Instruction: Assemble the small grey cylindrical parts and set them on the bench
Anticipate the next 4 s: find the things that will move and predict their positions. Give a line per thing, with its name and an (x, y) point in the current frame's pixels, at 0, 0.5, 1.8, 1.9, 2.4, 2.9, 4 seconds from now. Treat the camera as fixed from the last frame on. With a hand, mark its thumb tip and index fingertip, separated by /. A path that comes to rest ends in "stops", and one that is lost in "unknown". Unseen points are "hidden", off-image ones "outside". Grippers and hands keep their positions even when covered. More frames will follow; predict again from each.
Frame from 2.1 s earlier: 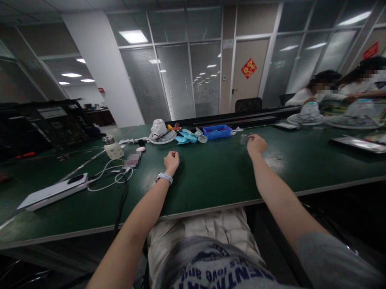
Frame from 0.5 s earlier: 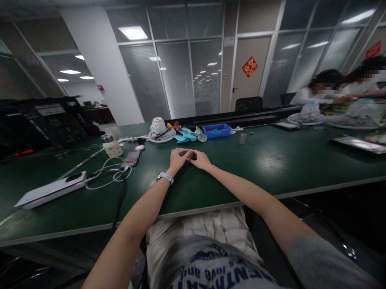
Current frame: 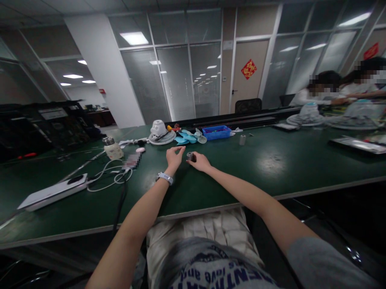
small grey metal cylinder: (191, 157) (204, 149) (253, 146) (253, 146) hidden hidden (253, 144)
tiny metal insert: hidden hidden (185, 161) (189, 158) (250, 135) (251, 135) hidden
left hand: (184, 148)/(184, 148) (186, 159)/(184, 159) (178, 153)/(178, 155) stops
right hand: (187, 161)/(189, 155) (198, 151)/(201, 147) (187, 162)/(183, 162) (191, 159)/(188, 158) (253, 139)/(251, 136) (257, 139)/(255, 136) (250, 148)/(260, 143)

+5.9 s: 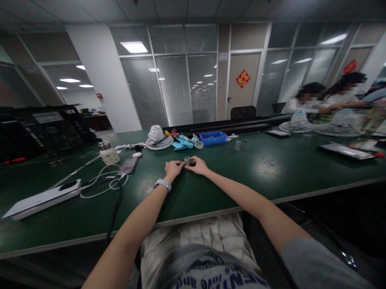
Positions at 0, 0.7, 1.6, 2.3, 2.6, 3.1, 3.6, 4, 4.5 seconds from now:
small grey metal cylinder: (189, 162) (190, 162) (192, 162) (239, 147) (248, 149) (248, 151) (248, 151) hidden hidden
tiny metal insert: hidden hidden hidden hidden hidden hidden (202, 149) (245, 140) (246, 141)
left hand: (184, 163)/(182, 164) (182, 175)/(180, 172) (183, 165)/(184, 166) (184, 165)/(186, 165) (183, 161)/(183, 161) (171, 158)/(171, 158) (174, 159)/(174, 159) stops
right hand: (186, 168)/(189, 161) (185, 168)/(188, 161) (187, 167)/(189, 161) (236, 149)/(241, 146) (246, 152)/(253, 150) (182, 169)/(178, 163) (206, 152)/(200, 150) (249, 144)/(246, 140) (250, 145)/(247, 141)

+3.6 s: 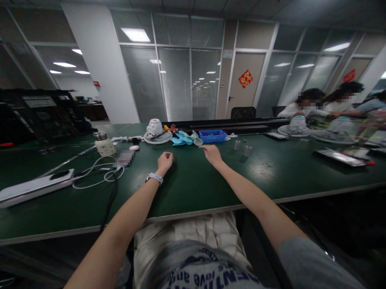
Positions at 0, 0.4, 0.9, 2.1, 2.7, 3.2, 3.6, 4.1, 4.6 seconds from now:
small grey metal cylinder: (247, 151) hidden hidden (183, 161) (185, 161) (186, 159) (241, 146) (241, 148) (241, 151)
tiny metal insert: (201, 146) (245, 141) (245, 141) hidden hidden hidden hidden hidden hidden
left hand: (172, 154)/(172, 154) (172, 155)/(173, 155) (173, 155)/(173, 156) (183, 151)/(182, 153) (185, 152)/(183, 154) (178, 158)/(176, 160) (179, 160)/(176, 160) (169, 153)/(170, 153) (167, 155)/(172, 154)
right hand: (205, 149)/(199, 147) (248, 144)/(245, 140) (249, 145)/(247, 141) (179, 166)/(181, 160) (181, 167)/(183, 161) (181, 163)/(185, 157) (237, 147)/(243, 146) (237, 144)/(247, 138) (176, 169)/(174, 163)

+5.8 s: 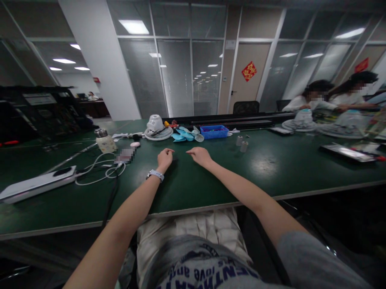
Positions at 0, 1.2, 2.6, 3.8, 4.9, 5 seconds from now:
small grey metal cylinder: (244, 147) hidden (185, 156) (239, 140) (246, 146) (246, 146)
tiny metal insert: (186, 153) (244, 138) hidden hidden (180, 159) (188, 151)
left hand: (169, 152)/(173, 152) (171, 152)/(174, 152) (184, 148)/(184, 150) (182, 158)/(182, 158) (174, 150)/(177, 152) (174, 150)/(177, 152)
right hand: (190, 153)/(185, 151) (245, 141)/(245, 139) (180, 162)/(182, 146) (234, 143)/(242, 135) (185, 160)/(178, 159) (194, 152)/(186, 150)

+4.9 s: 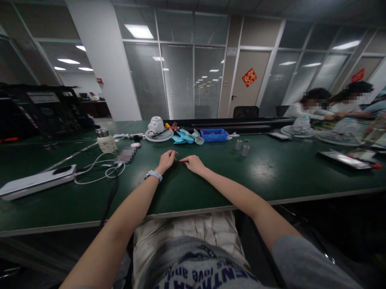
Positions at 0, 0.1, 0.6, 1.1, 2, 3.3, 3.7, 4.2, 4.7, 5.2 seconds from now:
small grey metal cylinder: (245, 150) (245, 150) hidden hidden (222, 147) (199, 150) (253, 146) (255, 151) (255, 151) hidden
tiny metal insert: (180, 161) (188, 153) (242, 140) (243, 140) hidden hidden hidden (183, 160) (185, 159) (251, 140)
left hand: (174, 152)/(177, 154) (175, 152)/(177, 154) (176, 152)/(178, 155) (176, 152)/(178, 155) (177, 152)/(178, 155) (182, 159)/(181, 158) (183, 159)/(181, 159) (167, 156)/(173, 156) stops
right hand: (185, 162)/(178, 161) (194, 154)/(186, 152) (246, 143)/(243, 140) (247, 143)/(243, 141) (218, 150)/(222, 141) (194, 152)/(197, 140) (252, 147)/(257, 141) (206, 147)/(206, 140) (193, 159)/(185, 159) (256, 146)/(252, 141)

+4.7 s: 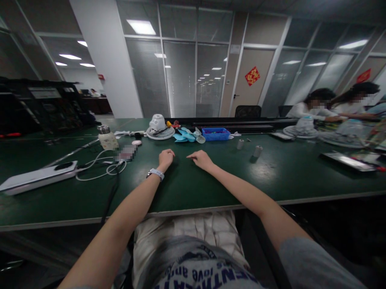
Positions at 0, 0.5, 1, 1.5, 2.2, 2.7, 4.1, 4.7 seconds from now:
small grey metal cylinder: (258, 152) hidden hidden hidden (188, 153) (195, 149) (252, 150) hidden
tiny metal insert: (186, 157) (254, 140) (255, 141) hidden hidden hidden (201, 144) (250, 141)
left hand: (170, 156)/(175, 156) (171, 156)/(176, 157) (171, 156)/(176, 157) (171, 156)/(176, 157) (183, 149)/(184, 149) unknown
right hand: (194, 158)/(186, 157) (259, 146)/(254, 141) (260, 147)/(255, 141) (255, 148)/(262, 141) (182, 158)/(183, 146) (192, 151)/(195, 140) (208, 147)/(200, 145) (254, 143)/(250, 141)

